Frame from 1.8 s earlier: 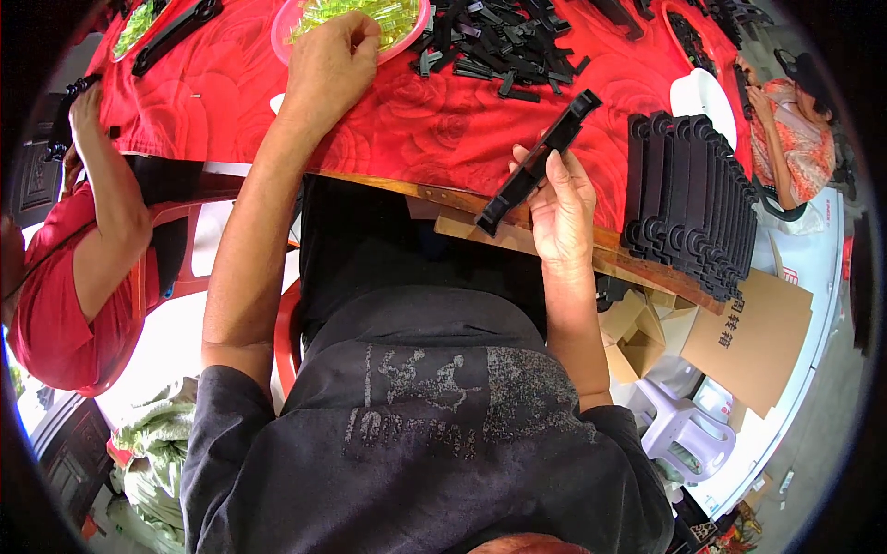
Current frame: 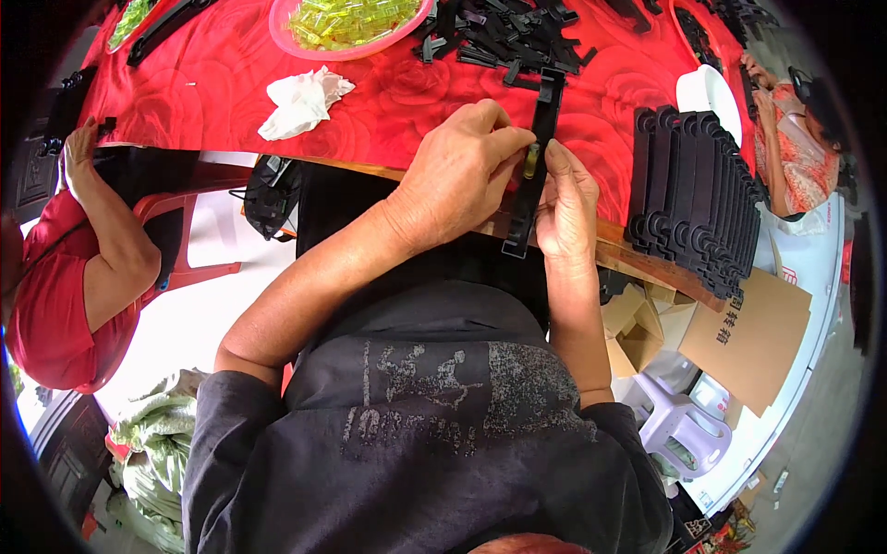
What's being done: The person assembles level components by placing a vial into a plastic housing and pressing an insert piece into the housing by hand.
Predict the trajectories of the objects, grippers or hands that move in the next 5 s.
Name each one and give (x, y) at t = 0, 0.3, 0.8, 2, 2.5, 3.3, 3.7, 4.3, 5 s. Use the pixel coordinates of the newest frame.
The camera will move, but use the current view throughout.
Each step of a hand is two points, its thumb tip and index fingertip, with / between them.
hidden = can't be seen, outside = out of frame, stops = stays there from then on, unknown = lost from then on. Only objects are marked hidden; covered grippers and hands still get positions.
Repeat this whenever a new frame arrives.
long black plastic level housing: (534, 162) (530, 168) (531, 170) (544, 167) (549, 169) (547, 166) (548, 166) stops
yellow-green level vial: (531, 161) hidden hidden hidden hidden (546, 159) (547, 159) (553, 160) hidden
left hand: (515, 160)/(525, 141) (517, 176)/(534, 146) (518, 181)/(529, 149) (522, 209)/(537, 169) (523, 200)/(543, 152) (521, 210)/(539, 170) (522, 215)/(539, 180) (519, 221)/(542, 178) (521, 200)/(548, 153)
right hand: (549, 146)/(538, 137) (549, 147)/(538, 139) (547, 149)/(539, 139) (562, 154)/(545, 145) (568, 150)/(551, 144) (570, 151)/(549, 141) (574, 153)/(551, 142) stops

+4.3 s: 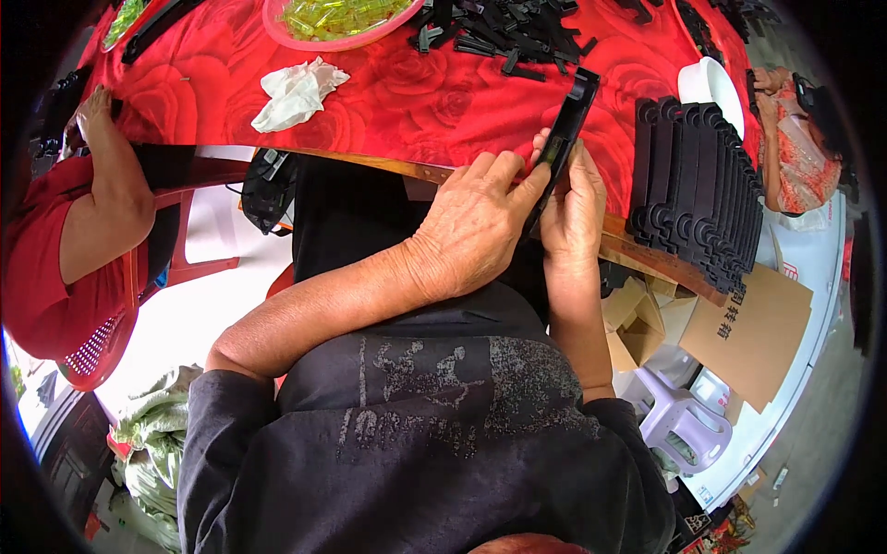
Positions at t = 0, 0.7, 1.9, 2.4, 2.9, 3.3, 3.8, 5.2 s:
left hand: (518, 211)/(541, 168) (520, 190)/(547, 142) (534, 216)/(533, 167) (531, 205)/(534, 163) (525, 203)/(530, 156) (532, 171)/(534, 136) (541, 193)/(557, 138) (502, 76)/(499, 67)

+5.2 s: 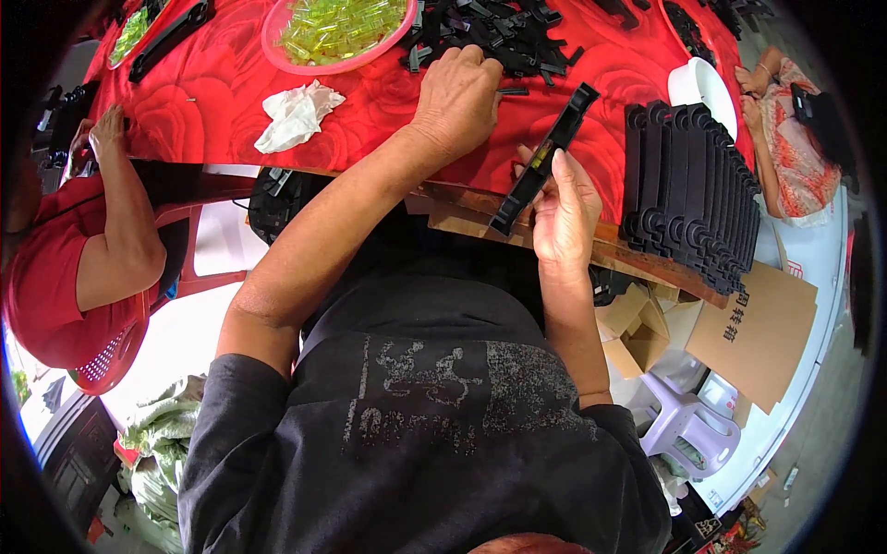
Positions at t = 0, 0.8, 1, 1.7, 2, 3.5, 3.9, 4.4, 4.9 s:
small flat black insert piece: (510, 91) (514, 95) (516, 104) (509, 122) (516, 117) (527, 159) (530, 155) hidden hidden
left hand: (492, 91)/(489, 82) (499, 88)/(496, 79) (501, 99)/(501, 91) (497, 118)/(494, 109) (500, 120)/(492, 111) (516, 164)/(518, 150) (525, 158)/(521, 147) (526, 156)/(522, 149) (525, 158)/(521, 164)

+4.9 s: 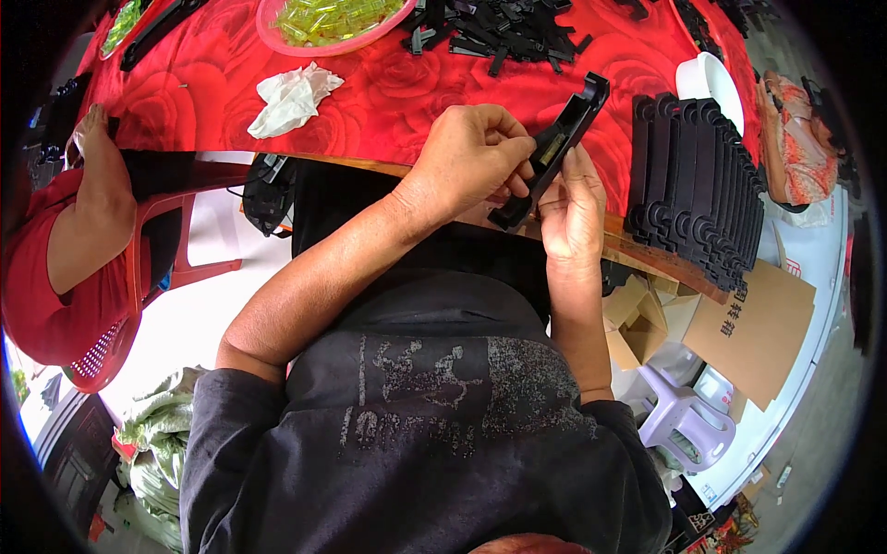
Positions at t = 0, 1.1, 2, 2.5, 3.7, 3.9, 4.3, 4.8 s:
long black plastic level housing: (553, 152) (541, 178) (520, 193) (524, 194) (532, 198) stops
yellow-green level vial: (552, 150) (537, 183) (526, 218) hidden hidden hidden hidden hidden
small flat black insert piece: hidden (522, 158) (518, 189) (527, 206) (535, 211) stops
left hand: (531, 145)/(527, 151) (514, 134)/(517, 123) (503, 161)/(500, 148) (508, 189)/(509, 171) (521, 217)/(519, 178) (520, 217)/(515, 176) (523, 207)/(507, 170) (525, 210)/(515, 175)
right hand: (571, 151)/(557, 135) (565, 167)/(538, 149) (538, 210)/(523, 175) (546, 197)/(525, 179) (548, 221)/(537, 176) stops

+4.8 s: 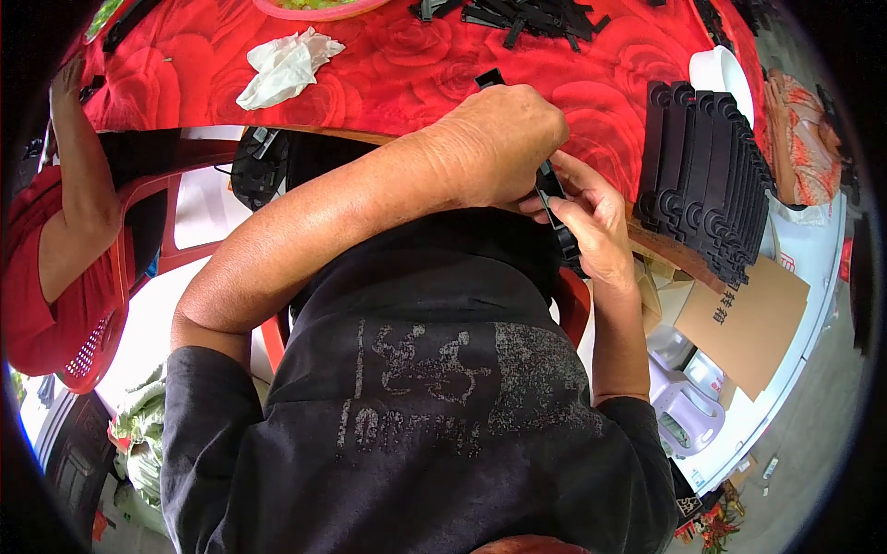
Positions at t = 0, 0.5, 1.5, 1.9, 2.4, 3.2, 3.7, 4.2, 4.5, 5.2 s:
long black plastic level housing: (545, 175) (546, 178) (550, 177) (558, 176) (560, 174) (563, 165) (567, 147) (578, 129) (578, 129) (567, 174)
small flat black insert piece: (545, 186) (546, 188) hidden hidden hidden hidden (566, 143) (576, 126) (578, 126) (569, 167)
left hand: (535, 191)/(527, 154) (533, 200)/(528, 156) (537, 195)/(540, 159) (549, 198)/(555, 156) (550, 195)/(546, 170) (552, 202)/(541, 177) (547, 161)/(527, 131) (576, 151)/(545, 153) (577, 146)/(543, 143) (557, 180)/(535, 183)
right hand: (553, 203)/(543, 155) (547, 198)/(541, 151) (553, 189)/(547, 159) (558, 190)/(554, 161) (560, 190)/(555, 159) (557, 182)/(556, 159) (560, 168)/(561, 147) (571, 152)/(597, 132) (574, 151)/(584, 129) (637, 129)/(587, 98)

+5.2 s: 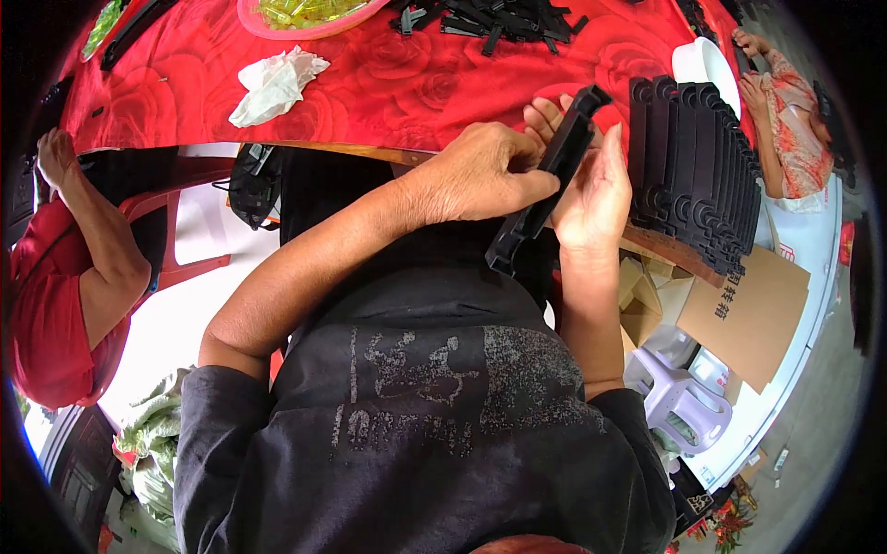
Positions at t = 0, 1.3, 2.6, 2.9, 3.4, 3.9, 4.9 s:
long black plastic level housing: (553, 176) (554, 184) (548, 187) (546, 188) (547, 188) (549, 192) (549, 198)
small flat black insert piece: (554, 169) (554, 183) (549, 185) (548, 186) (548, 186) (549, 192) (550, 196)
left hand: (543, 183)/(522, 187) (543, 192)/(536, 222) (544, 193)/(534, 222) (541, 192)/(535, 218) (538, 195)/(536, 223) (533, 207)/(529, 196) (508, 259)/(539, 197)
right hand: (620, 127)/(569, 100) (617, 150)/(592, 115) (610, 154)/(587, 119) (609, 156)/(585, 123) (608, 158)/(584, 123) (616, 160)/(591, 128) (613, 164)/(589, 130)

